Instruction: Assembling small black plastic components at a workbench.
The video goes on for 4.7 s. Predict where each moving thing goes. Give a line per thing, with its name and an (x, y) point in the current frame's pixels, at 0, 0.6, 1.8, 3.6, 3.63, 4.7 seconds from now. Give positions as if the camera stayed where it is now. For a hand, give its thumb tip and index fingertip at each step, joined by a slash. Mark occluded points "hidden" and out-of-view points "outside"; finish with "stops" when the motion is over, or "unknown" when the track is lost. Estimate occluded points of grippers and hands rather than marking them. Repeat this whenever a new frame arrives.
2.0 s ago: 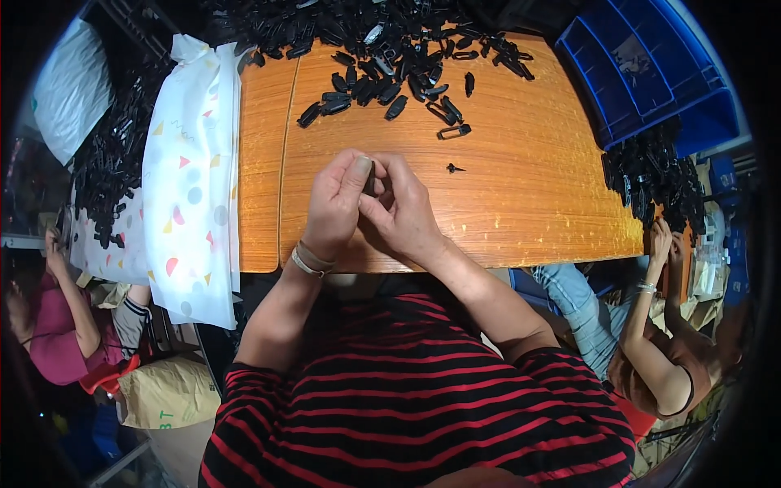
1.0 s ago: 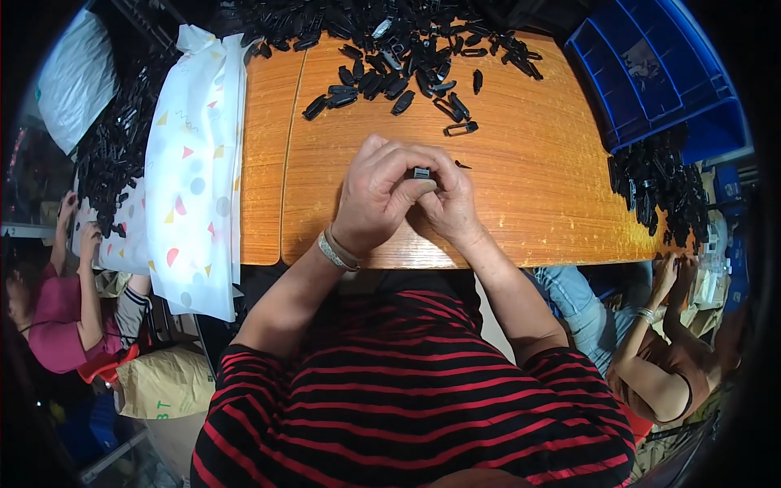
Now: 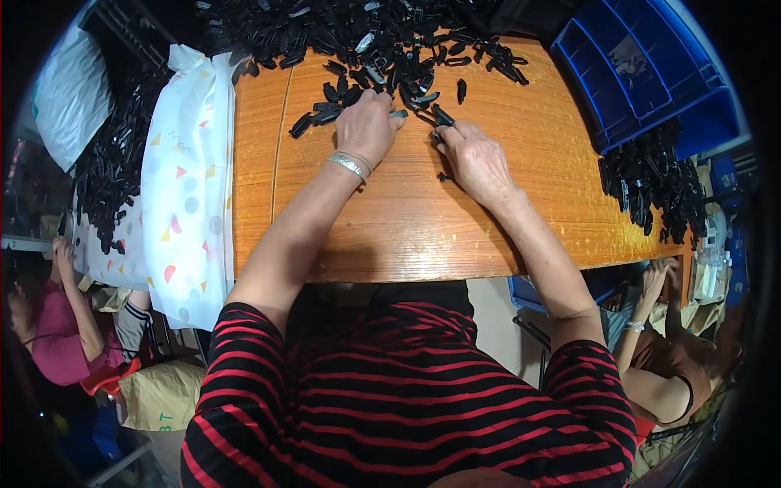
black plastic clip assembly: hidden (333, 151) (331, 186) hidden hidden hidden
black plastic loop frame: (437, 138) (385, 180) (367, 172) hidden hidden hidden
black plastic clip body: hidden (355, 144) (351, 168) hidden hidden hidden
black plastic clip body: (300, 124) (300, 124) (300, 124) (309, 137) (312, 140) (309, 165)
black plastic loop frame: (428, 117) (428, 117) (428, 117) (375, 139) (369, 137) (325, 165)
left hand: (400, 119)/(386, 111) (359, 142)/(357, 137) (357, 169)/(361, 147) (312, 144)/(301, 133) (314, 147)/(303, 137) (316, 173)/(318, 152)
right hand: (442, 146)/(443, 131) (397, 184)/(397, 172) (372, 182)/(378, 155) (380, 147)/(388, 134) (372, 146)/(381, 132) (334, 173)/(337, 157)

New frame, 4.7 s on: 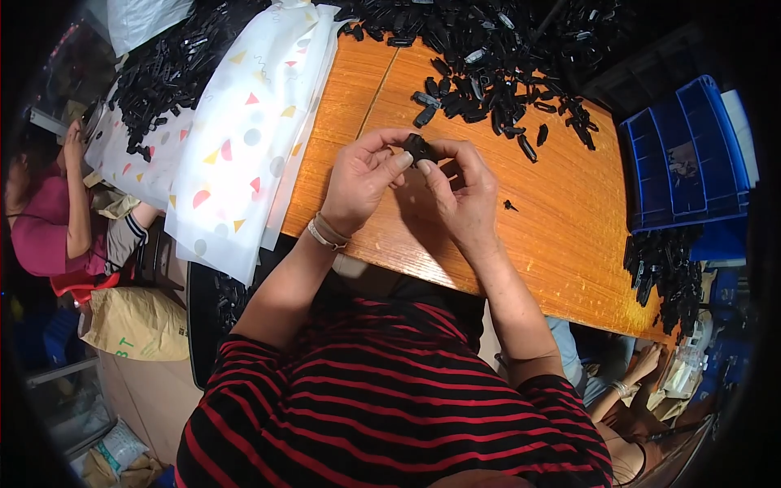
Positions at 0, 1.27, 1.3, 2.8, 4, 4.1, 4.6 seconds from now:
black plastic clip body: (425, 116) hidden hidden (418, 138) hidden hidden hidden
black plastic loop frame: (527, 148) (523, 141) (523, 142) (433, 146) hidden hidden hidden
left hand: (408, 156)/(413, 137) (403, 113)/(423, 105) (403, 113)/(424, 106) (415, 151)/(423, 125) (247, 301)/(244, 285) (271, 312)/(271, 292) (409, 103)/(416, 90)
right hand: (423, 163)/(432, 149) (521, 147)/(530, 141) (520, 146)/(530, 141) (424, 161)/(433, 147) (468, 148)/(476, 135) (485, 133)/(494, 122) (503, 122)/(510, 114)

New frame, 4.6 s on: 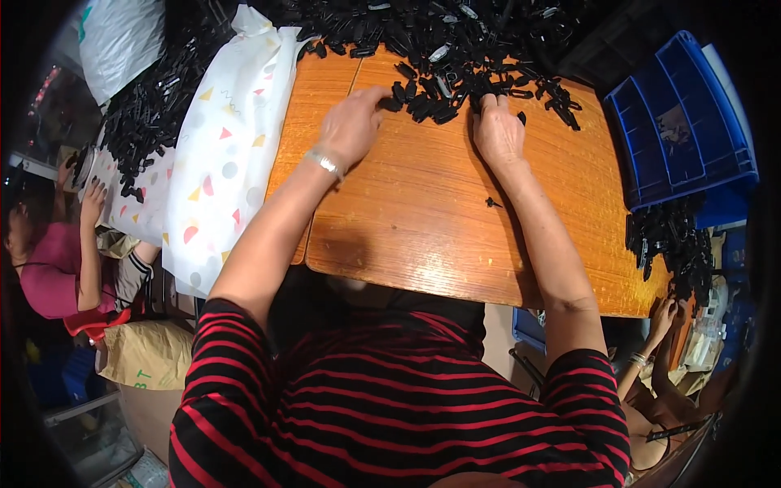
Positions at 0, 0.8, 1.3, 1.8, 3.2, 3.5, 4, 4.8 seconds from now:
black plastic clip body: (389, 104) (403, 130) (392, 144) (401, 146) (412, 185) (387, 147) hidden hidden
black plastic loop frame: (476, 105) (447, 152) (451, 151) (416, 156) hidden hidden hidden hidden
black plastic loop frame: hidden hidden hidden hidden hidden hidden (478, 111) (476, 129)
left hand: (379, 113)/(385, 99) (394, 130)/(399, 121) (392, 153)/(395, 134) (398, 156)/(400, 137) (408, 176)/(417, 178) (391, 115)/(399, 132) (405, 90)/(386, 93) (398, 121)/(393, 106)
right hand: (480, 116)/(486, 107) (460, 154)/(456, 147) (459, 158)/(462, 146) (415, 168)/(423, 153) (389, 199)/(401, 162) (434, 171)/(439, 153) (490, 123)/(496, 116) (479, 147)/(488, 141)

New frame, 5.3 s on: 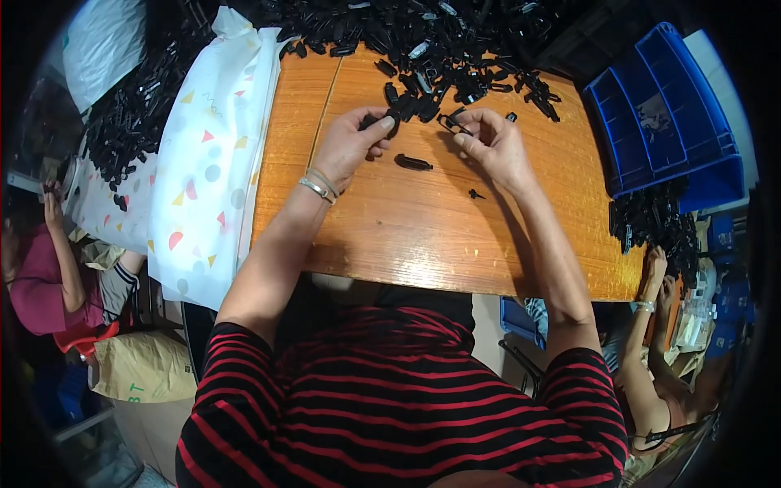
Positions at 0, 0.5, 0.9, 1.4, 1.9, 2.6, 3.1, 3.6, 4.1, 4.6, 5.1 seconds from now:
black plastic clip body: hidden (378, 135) (373, 140) (369, 165) hidden hidden hidden hidden hidden hidden hidden
black plastic clip body: (387, 123) (407, 133) (408, 131) (397, 152) (349, 202) hidden hidden hidden hidden hidden hidden
black plastic loop frame: (451, 124) (432, 133) (420, 138) (411, 161) hidden hidden hidden hidden hidden hidden hidden
black plastic loop frame: (414, 162) (414, 162) (414, 162) (414, 162) (414, 162) (407, 160) (421, 198) (427, 145) (413, 146) (417, 158) hidden
black plastic clip body: hidden hidden hidden hidden hidden hidden hidden (395, 130) (399, 142) (402, 149) (404, 180)
left hand: (390, 120)/(390, 119) (401, 133)/(405, 124) (404, 138)/(405, 123) (401, 159)/(405, 139) (340, 181)/(353, 187) (323, 260)/(326, 255) (396, 95)/(377, 94) (390, 132)/(395, 122) (396, 150)/(400, 132) (403, 161)/(406, 136) (401, 157)/(413, 176)
right hand: (455, 134)/(456, 119) (426, 145)/(430, 134) (418, 150)/(422, 137) (405, 170)/(417, 146) (337, 220)/(343, 182) (409, 168)/(405, 151) (421, 208)/(425, 196) (424, 159)/(430, 145) (413, 158)/(418, 142) (412, 167)/(418, 151) (384, 193)/(405, 165)

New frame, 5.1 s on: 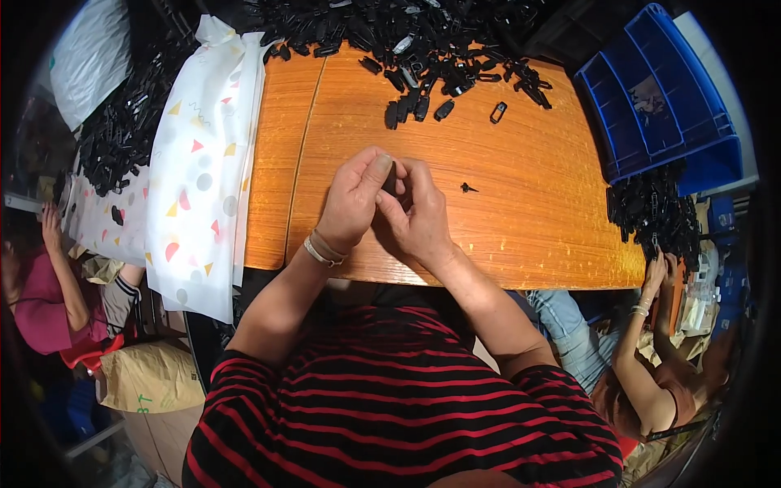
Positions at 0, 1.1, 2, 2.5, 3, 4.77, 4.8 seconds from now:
black plastic loop frame: (498, 112) (455, 141) (458, 133) (412, 143) (394, 171) hidden hidden
black plastic clip body: (390, 115) (386, 121) (380, 120) (397, 142) (381, 163) hidden hidden
left hand: (386, 155)/(400, 174) (380, 116)/(371, 113) (382, 124)/(378, 113) (396, 148)/(397, 133) (382, 167)/(390, 157) (409, 121)/(393, 106) (406, 121)/(390, 106)
right hand: (373, 193)/(393, 163) (463, 142)/(464, 134) (461, 133)/(470, 129) (412, 154)/(419, 140) (389, 181)/(400, 157) (445, 129)/(455, 120) (442, 131)/(452, 123)

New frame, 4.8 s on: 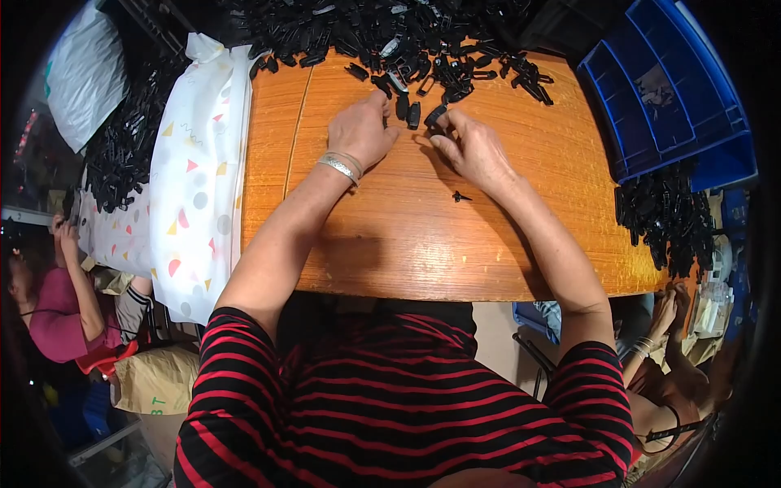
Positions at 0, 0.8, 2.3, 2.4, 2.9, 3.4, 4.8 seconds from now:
black plastic loop frame: (439, 128) (394, 136) hidden hidden hidden hidden hidden
black plastic clip body: hidden hidden hidden hidden (383, 119) (368, 124) (364, 151)
black plastic loop frame: hidden hidden hidden hidden (404, 89) (413, 148) (378, 158)
left hand: (400, 127)/(383, 111) (372, 142)/(378, 129) (413, 104)/(397, 96) (405, 102)/(393, 97) (384, 122)/(371, 117) (372, 128)/(365, 119) (367, 164)/(371, 145)
right hand: (436, 136)/(447, 126) (395, 146)/(397, 131) (413, 86)/(422, 81) (402, 84)/(414, 77) (412, 99)/(419, 86) (405, 160)/(426, 150) (377, 170)/(380, 152)

